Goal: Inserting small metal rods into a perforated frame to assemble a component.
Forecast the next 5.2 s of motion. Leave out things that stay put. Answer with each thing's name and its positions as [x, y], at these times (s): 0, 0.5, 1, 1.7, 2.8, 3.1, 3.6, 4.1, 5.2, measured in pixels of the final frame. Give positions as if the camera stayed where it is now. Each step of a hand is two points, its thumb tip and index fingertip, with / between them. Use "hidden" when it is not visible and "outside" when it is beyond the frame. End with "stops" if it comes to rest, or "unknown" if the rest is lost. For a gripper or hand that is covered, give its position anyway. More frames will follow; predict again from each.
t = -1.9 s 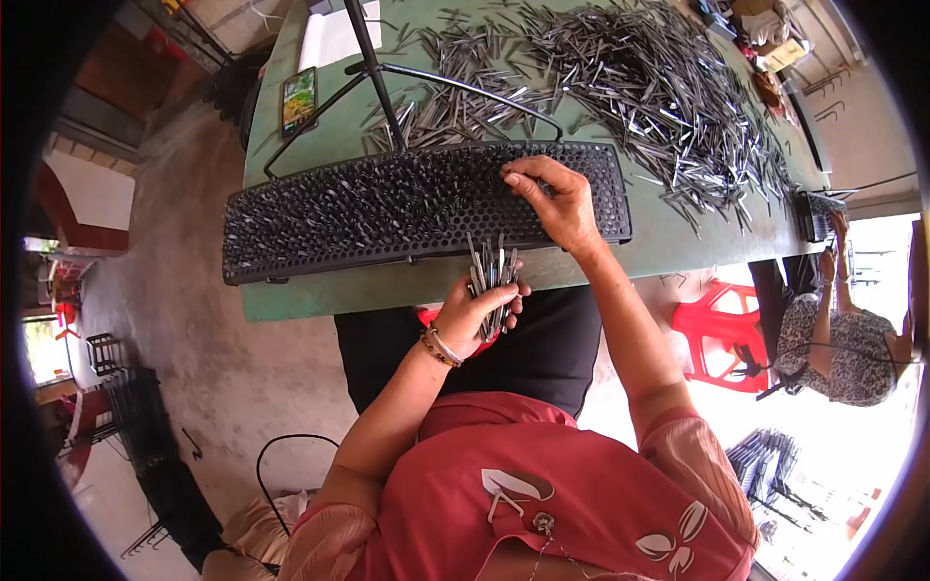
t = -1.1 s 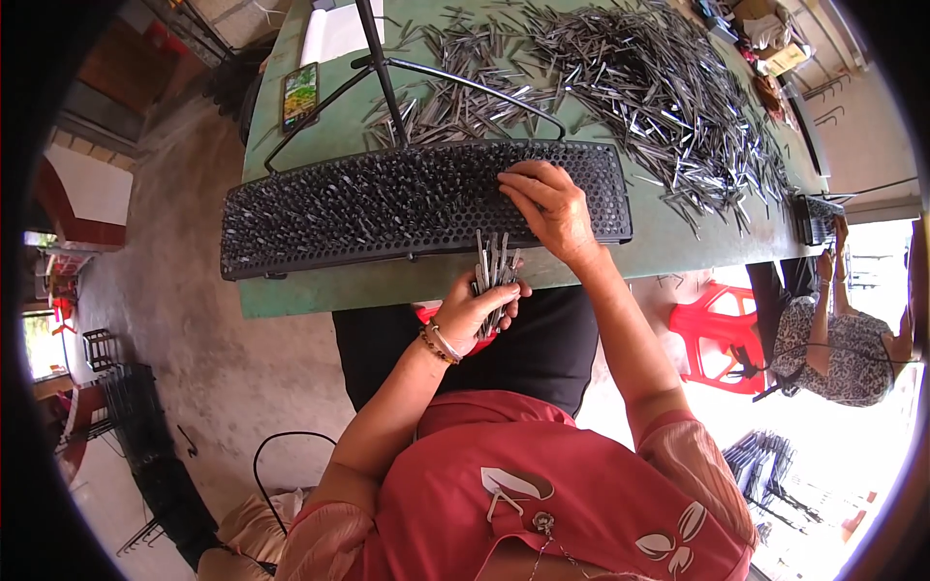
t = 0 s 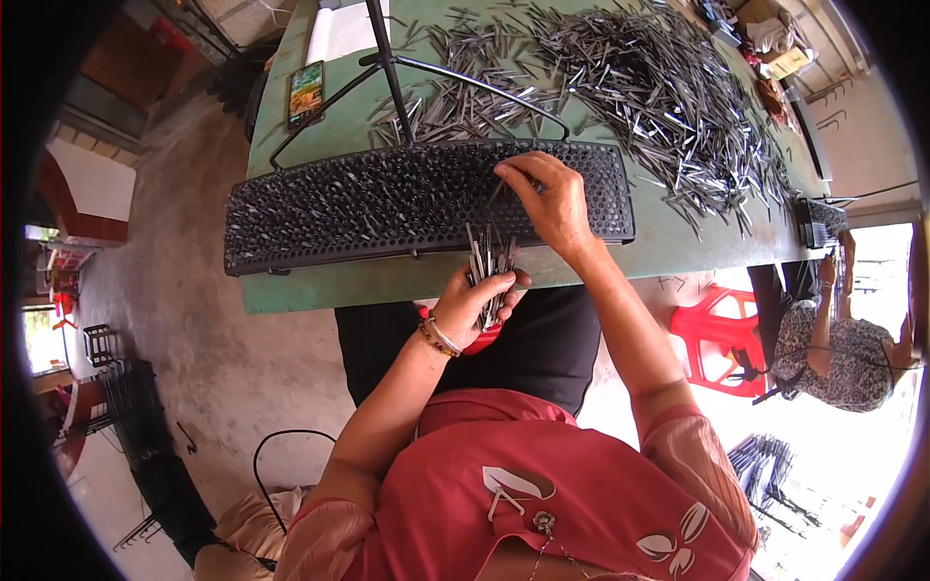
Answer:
bundle of thin metal rods: [490, 270] [483, 276] [462, 289] [491, 285] [485, 276] [490, 274] [491, 267] [486, 276] [481, 278]
few thin metal rods: hidden hidden hidden hidden hidden [509, 243] [520, 186] hidden hidden
left hand: [509, 278]/[516, 258] [506, 288]/[510, 266] [479, 301]/[489, 282] [511, 292]/[519, 278] [507, 281]/[512, 270] [513, 279]/[518, 271] [512, 273]/[517, 268] [506, 277]/[513, 273] [501, 282]/[510, 274]
right hand: [507, 172]/[508, 165] [497, 184]/[498, 174] [509, 255]/[483, 233] [506, 188]/[505, 167] [510, 195]/[510, 180] [508, 228]/[509, 225] [527, 175]/[529, 163] [512, 192]/[515, 179] [483, 186]/[484, 176]

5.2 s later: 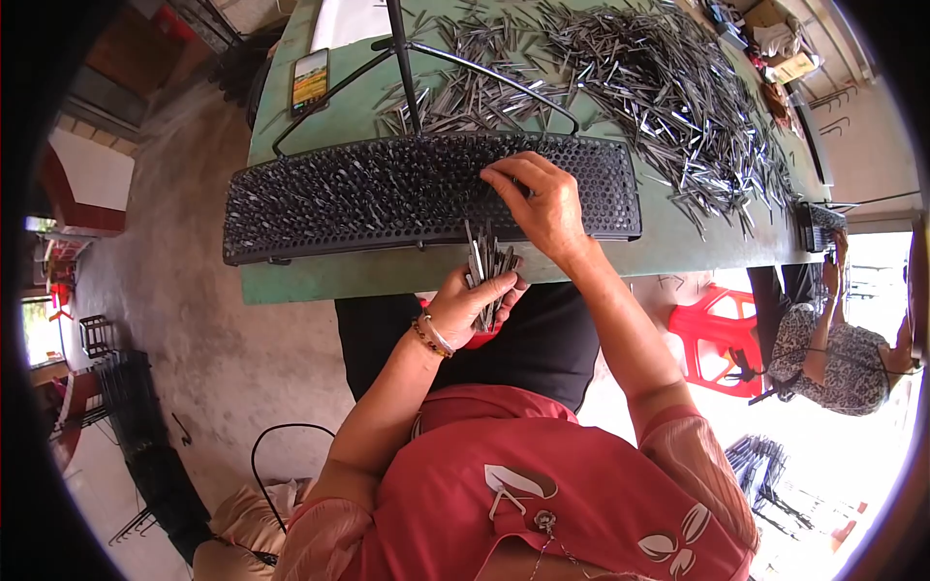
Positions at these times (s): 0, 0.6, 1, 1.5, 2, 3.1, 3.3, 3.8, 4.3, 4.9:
few thin metal rods: hidden [499, 239] [513, 186] hidden hidden hidden hidden hidden hidden hidden
few thin metal rods: hidden hidden hidden hidden hidden [520, 227] [524, 192] [515, 191] [523, 190] hidden
right hand: [494, 178]/[496, 168] [500, 219]/[503, 212] [515, 173]/[518, 166] [502, 192]/[503, 179] [499, 198]/[504, 186] [529, 204]/[523, 207] [537, 174]/[535, 170] [523, 188]/[522, 168] [535, 181]/[536, 162] [527, 228]/[522, 213]

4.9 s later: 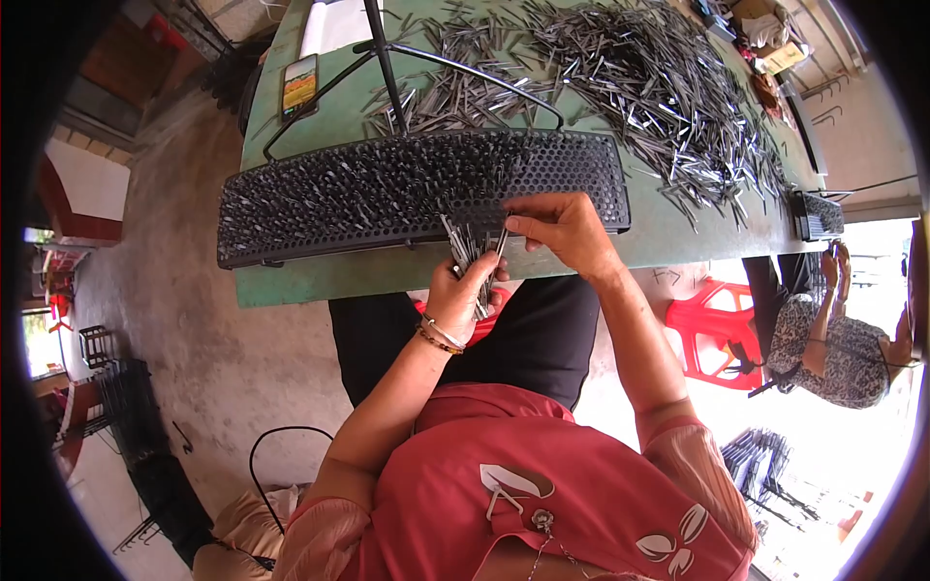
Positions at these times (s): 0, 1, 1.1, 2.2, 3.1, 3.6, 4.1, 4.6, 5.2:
few thin metal rods: [503, 240] [501, 175] [501, 175] hidden hidden hidden hidden hidden hidden
few thin metal rods: hidden hidden hidden hidden hidden [490, 231] [478, 192] [479, 189] [479, 185]
left hand: [492, 254]/[497, 260] [496, 266]/[503, 268] [496, 266]/[503, 268] [494, 265]/[502, 263] [490, 272]/[491, 268] [487, 262]/[491, 258] [493, 273]/[498, 263] [497, 275]/[502, 266] unknown
right hand: [512, 223]/[507, 209] [510, 177]/[508, 160] [511, 177]/[508, 159] [505, 197]/[504, 178] [462, 202]/[459, 186] [489, 210]/[492, 207] [487, 180]/[484, 169] [493, 180]/[488, 166] [494, 178]/[485, 162]

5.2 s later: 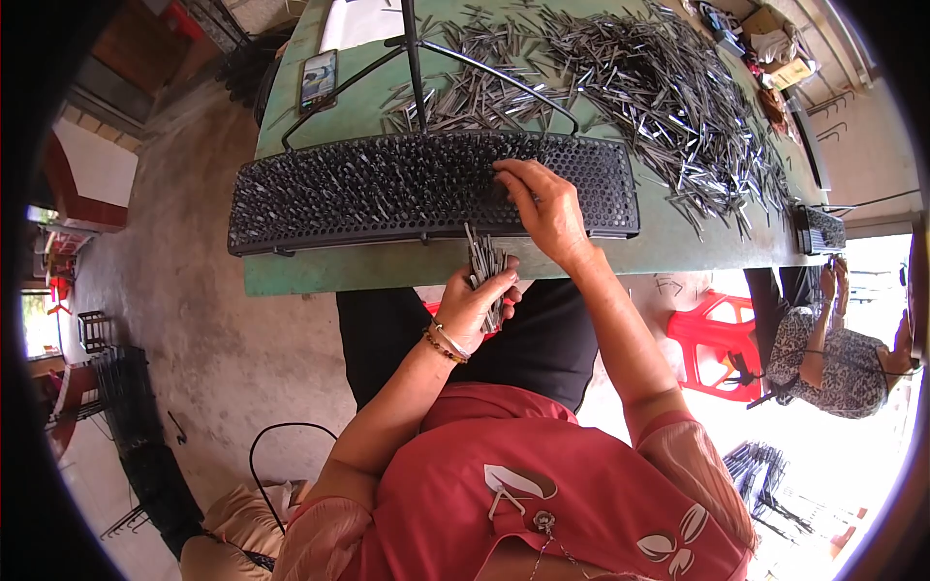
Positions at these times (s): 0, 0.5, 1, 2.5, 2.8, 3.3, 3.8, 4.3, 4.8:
few thin metal rods: hidden hidden hidden hidden hidden [502, 216] [502, 230] [511, 196] [500, 195]
right hand: [512, 177]/[504, 162] [501, 188]/[491, 174] [494, 201]/[485, 182] [490, 196]/[489, 180] [490, 210]/[487, 192] [510, 195]/[510, 194] [504, 205]/[505, 208] [516, 181]/[518, 177] [508, 182]/[508, 175]

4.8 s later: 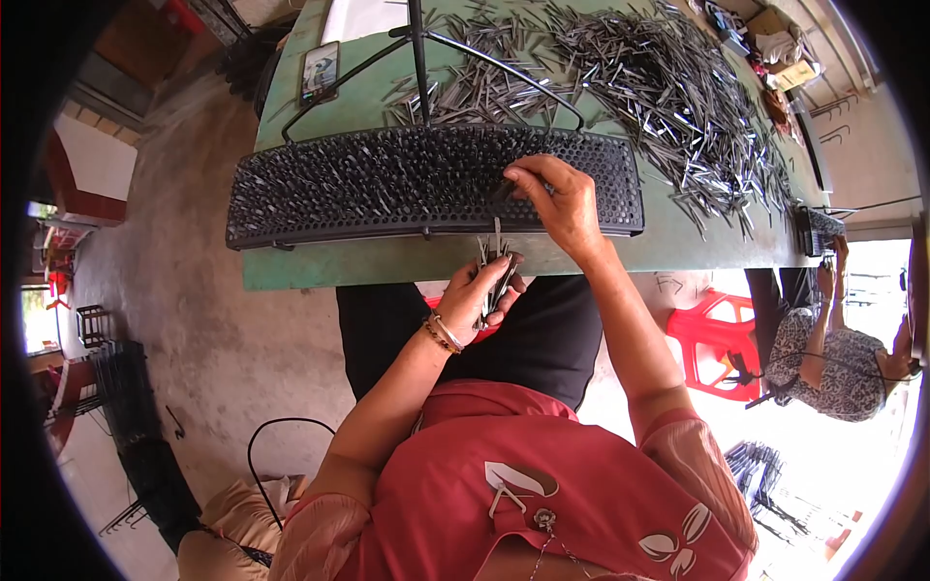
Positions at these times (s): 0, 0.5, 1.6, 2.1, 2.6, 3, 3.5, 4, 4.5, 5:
bundle of thin metal rods: [495, 275] [496, 274] hidden [495, 275] [489, 274] [482, 276] [484, 276] [482, 270] [473, 269] [471, 267]
few thin metal rods: hidden hidden hidden hidden hidden hidden hidden [511, 221] [490, 192] hidden

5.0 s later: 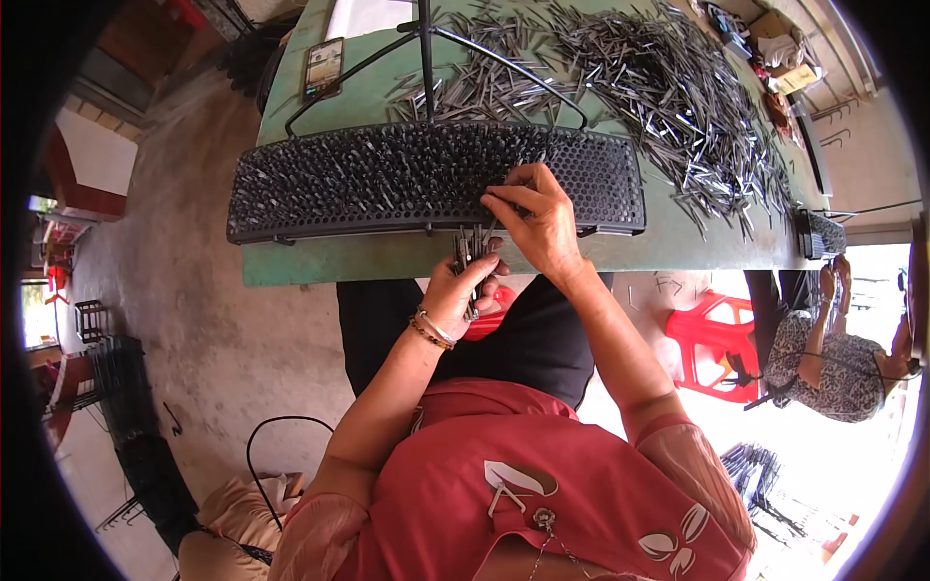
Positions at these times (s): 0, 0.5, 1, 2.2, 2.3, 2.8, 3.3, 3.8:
bundle of thin metal rods: [472, 264] [467, 270] [490, 276] [524, 264] [532, 257] [566, 220] [564, 227] [565, 238]
few thin metal rods: hidden hidden hidden [542, 237] [553, 230] [602, 168] [585, 147] [585, 149]
left hand: [490, 258]/[498, 248] [486, 270]/[492, 260] [508, 269]/[514, 260] [545, 267]/[553, 261] [554, 261]/[562, 255] [588, 222]/[593, 222] [588, 227]/[591, 226] [586, 241]/[590, 239]
right hand: [493, 203]/[495, 187] [509, 247]/[491, 230] [515, 195]/[521, 165] [545, 217]/[545, 221] [557, 212]/[556, 216] [617, 146]/[608, 147] [595, 127]/[595, 119] [588, 140]/[588, 126]

